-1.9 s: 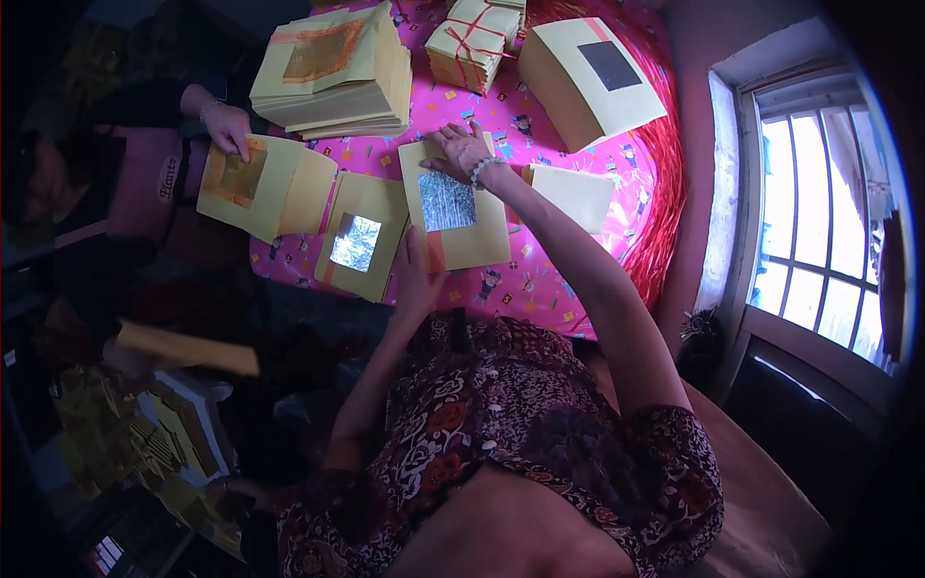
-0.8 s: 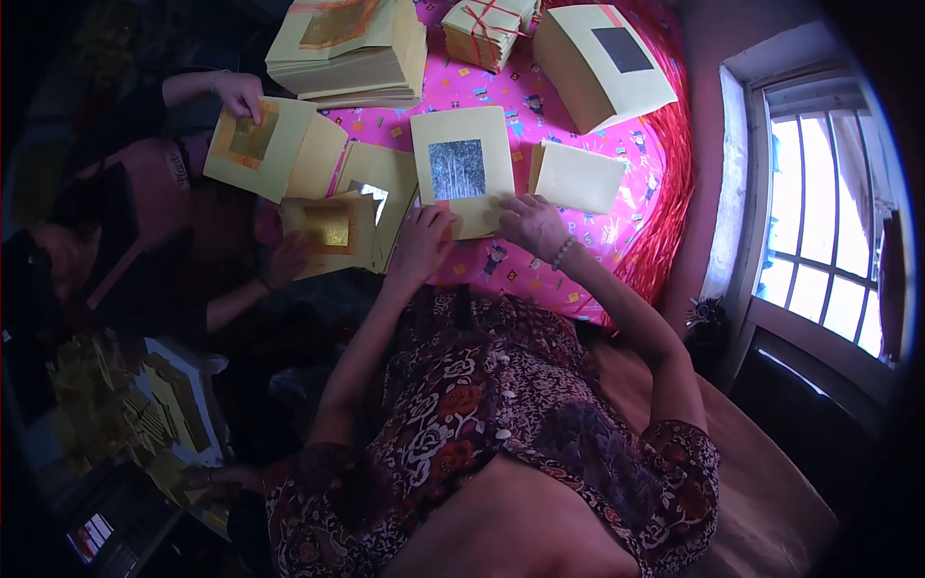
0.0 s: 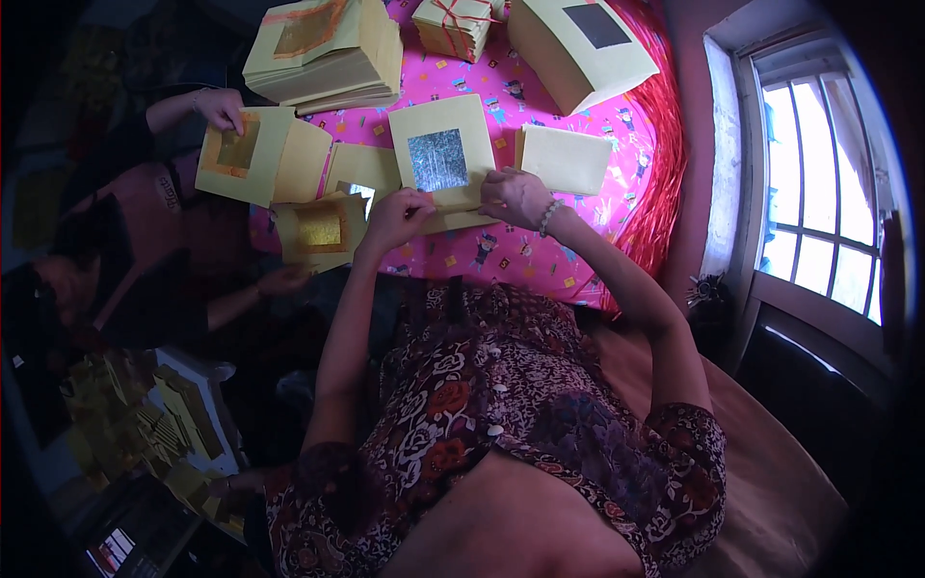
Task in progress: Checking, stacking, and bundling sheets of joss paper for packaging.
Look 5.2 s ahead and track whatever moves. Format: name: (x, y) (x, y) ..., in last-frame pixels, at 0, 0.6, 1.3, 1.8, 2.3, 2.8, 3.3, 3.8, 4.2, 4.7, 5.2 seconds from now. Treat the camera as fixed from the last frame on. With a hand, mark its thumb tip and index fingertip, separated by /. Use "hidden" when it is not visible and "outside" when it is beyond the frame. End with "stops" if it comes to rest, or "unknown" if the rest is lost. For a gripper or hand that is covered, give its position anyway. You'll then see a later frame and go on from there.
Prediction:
batch of yellow joss paper with silver foil: (442, 156) (442, 155) (443, 151) (441, 136) (439, 135) (440, 135) (438, 132) (437, 127) stops
left hand: (431, 210)/(430, 208) (430, 205)/(428, 204) (423, 197)/(424, 186) (413, 156)/(402, 156) (409, 144)/(400, 147) (409, 138)/(401, 144) (418, 137)/(407, 137) (448, 157)/(423, 148) (446, 160)/(418, 154) (436, 151)/(414, 146) (398, 140)/(394, 142)
right hand: (484, 209)/(491, 200) (482, 225)/(475, 194) (483, 201)/(488, 186) (478, 144)/(497, 147) (474, 134)/(497, 142) (472, 132)/(494, 140) (470, 132)/(490, 132) (456, 145)/(472, 138) (458, 160)/(469, 154) (455, 159)/(467, 144) (453, 157)/(451, 153)

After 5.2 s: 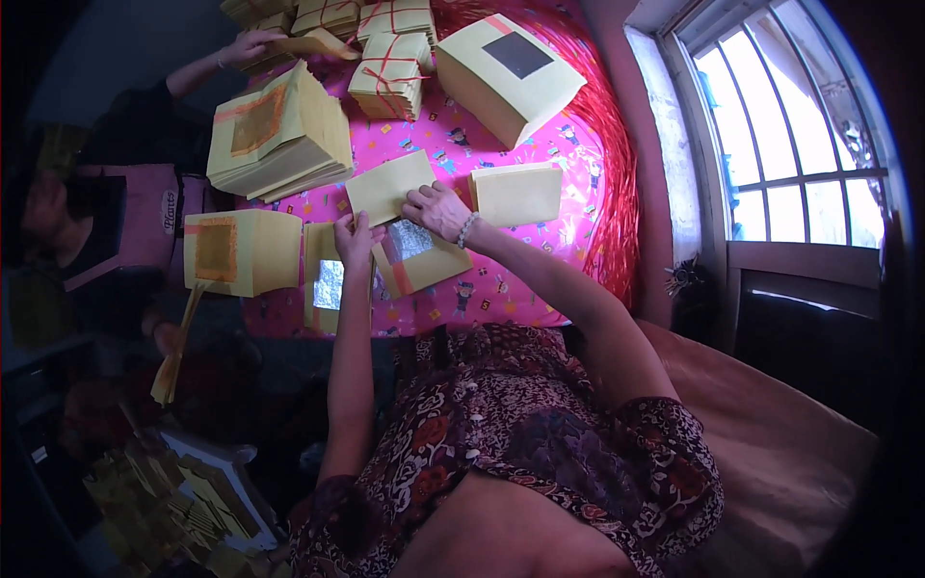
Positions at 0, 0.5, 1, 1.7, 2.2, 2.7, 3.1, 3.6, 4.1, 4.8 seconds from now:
batch of yellow joss paper with silver foil: (392, 188) (470, 193) (513, 195) stops
batch of yellow joss paper with silver foil: (418, 249) (418, 249) (418, 249) (418, 249) (418, 249) (410, 217) (407, 225) stops
left hand: (363, 210)/(360, 212) (433, 217)/(430, 203) (487, 214)/(466, 194) (483, 216)/(463, 194) (487, 214)/(465, 179) (437, 266)/(426, 235) (415, 294)/(408, 261) stops
right hand: (416, 217)/(413, 213) (519, 206)/(518, 194) (549, 204)/(554, 199) (546, 206)/(553, 200) (546, 206)/(550, 192) (505, 223)/(508, 206) (467, 274)/(459, 254) (457, 262)/(467, 254) (455, 254)/(464, 249) (456, 254)/(466, 249)

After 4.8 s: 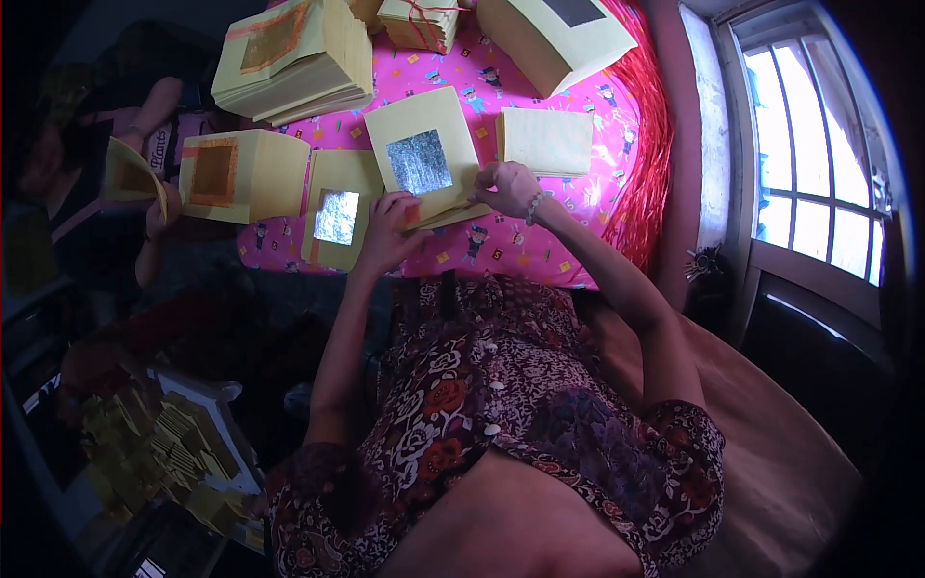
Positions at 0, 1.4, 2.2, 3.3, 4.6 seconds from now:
left hand: (426, 233)/(418, 202) (409, 206)/(411, 206) (408, 202)/(412, 202) (425, 227)/(421, 209) (392, 156)/(378, 158)
right hand: (472, 198)/(483, 194) (471, 200)/(477, 179) (471, 211)/(483, 206) (472, 205)/(479, 205) (452, 130)/(469, 131)

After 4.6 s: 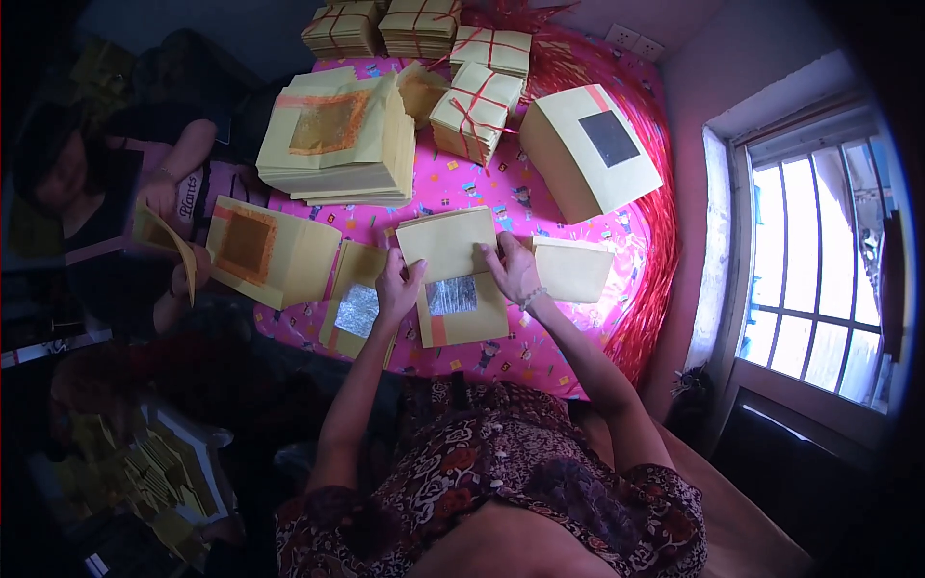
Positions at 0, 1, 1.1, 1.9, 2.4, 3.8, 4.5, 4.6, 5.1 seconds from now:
batch of yellow joss paper with silver foil: (448, 243) (447, 238) (447, 238) (450, 236) (449, 237) (555, 265) (557, 268) (561, 268) (568, 270)
batch of yellow joss paper with silver foil: (461, 305) (461, 305) (461, 305) (461, 305) (461, 305) (461, 305) (461, 305) (461, 305) (471, 286)
left hand: (423, 261)/(408, 260) (435, 258)/(423, 255) (440, 258)/(426, 254) (455, 268)/(430, 251) (412, 249)/(396, 248) (523, 270)/(509, 258) (520, 269)/(517, 232) (522, 268)/(524, 223) (461, 338)/(465, 302)
right hand: (483, 249)/(498, 250) (481, 241)/(495, 236) (480, 241)/(495, 236) (469, 267)/(475, 262) (458, 271)/(466, 255) (583, 280)/(587, 281) (582, 276)/(598, 277) (586, 275)/(599, 277) (511, 329)/(517, 305)

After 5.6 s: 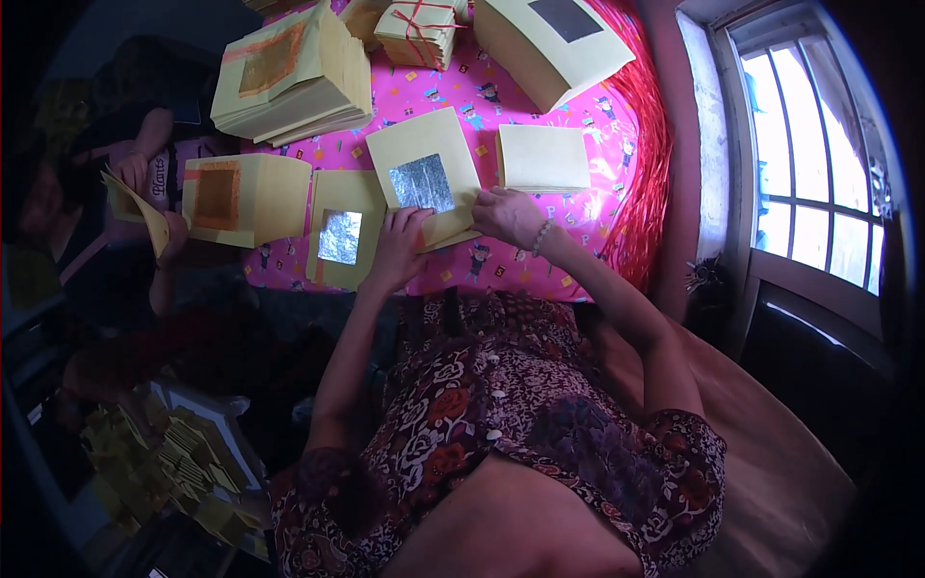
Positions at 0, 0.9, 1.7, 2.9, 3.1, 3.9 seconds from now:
batch of yellow joss paper with silver foil: (425, 176) (424, 178) (424, 178) (403, 139) stops
left hand: (429, 256)/(431, 212) (424, 250)/(427, 214) (425, 248)/(425, 213) (391, 172)/(386, 177) (390, 162)/(379, 178) (395, 161)/(383, 161)
right hand: (477, 228)/(483, 218) (475, 228)/(483, 216) (459, 250)/(454, 216) (450, 146)/(468, 148) (447, 139)/(471, 142) (445, 135)/(469, 133)

